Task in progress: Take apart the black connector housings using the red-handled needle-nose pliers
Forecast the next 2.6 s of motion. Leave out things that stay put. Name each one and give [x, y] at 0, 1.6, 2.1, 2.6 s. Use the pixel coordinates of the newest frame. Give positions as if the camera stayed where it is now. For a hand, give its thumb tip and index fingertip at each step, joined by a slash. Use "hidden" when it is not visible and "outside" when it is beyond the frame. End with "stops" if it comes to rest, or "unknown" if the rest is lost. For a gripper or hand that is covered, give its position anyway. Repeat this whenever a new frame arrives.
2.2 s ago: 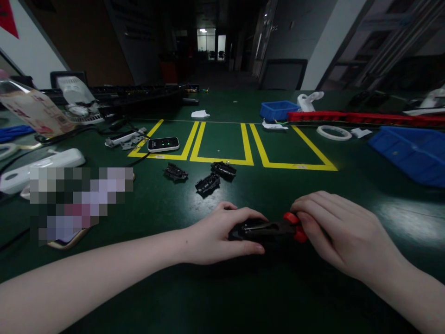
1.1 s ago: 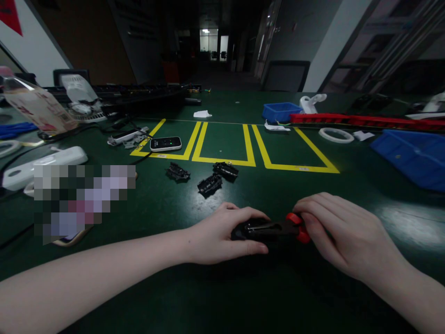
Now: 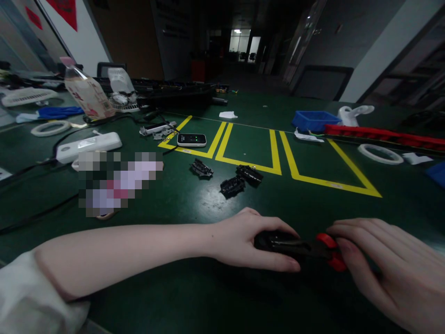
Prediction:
red-handled needle-nose pliers: [329, 251] [327, 224] [349, 216] [378, 205]
black connector housing: [274, 244] [267, 213] [273, 217] [279, 217]
left hand: [301, 276]/[303, 241] [277, 236]/[267, 206] [277, 228]/[268, 212] [290, 238]/[278, 211]
right hand: [340, 243]/[329, 235] [348, 248]/[314, 216] unknown

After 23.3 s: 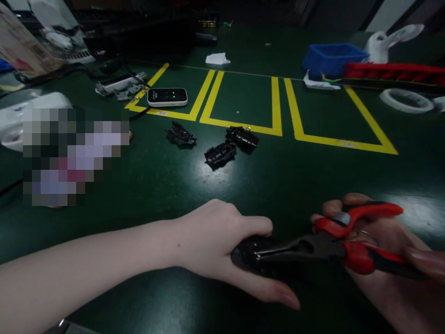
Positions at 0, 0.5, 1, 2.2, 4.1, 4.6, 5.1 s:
black connector housing: [256, 257] [256, 256] [256, 253] [254, 253] [250, 226] [257, 209] [249, 231]
left hand: [290, 310]/[249, 252] [290, 308]/[249, 251] [293, 305]/[249, 250] [289, 303]/[246, 251] [284, 254]/[299, 204] [270, 248]/[280, 167] [262, 274]/[277, 199]

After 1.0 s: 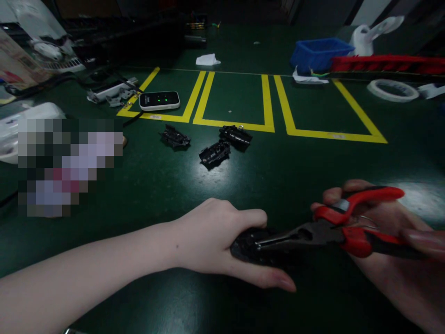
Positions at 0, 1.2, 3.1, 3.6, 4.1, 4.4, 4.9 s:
red-handled needle-nose pliers: hidden [334, 233] hidden hidden hidden [347, 225] [327, 223]
black connector housing: [254, 248] [252, 248] [247, 222] [252, 205] [247, 227] [244, 222] [243, 222]
left hand: [291, 295]/[247, 246] [287, 294]/[244, 246] [279, 247]/[292, 197] [266, 242]/[272, 163] [261, 268]/[273, 194] [261, 264]/[260, 200] [262, 266]/[258, 202]

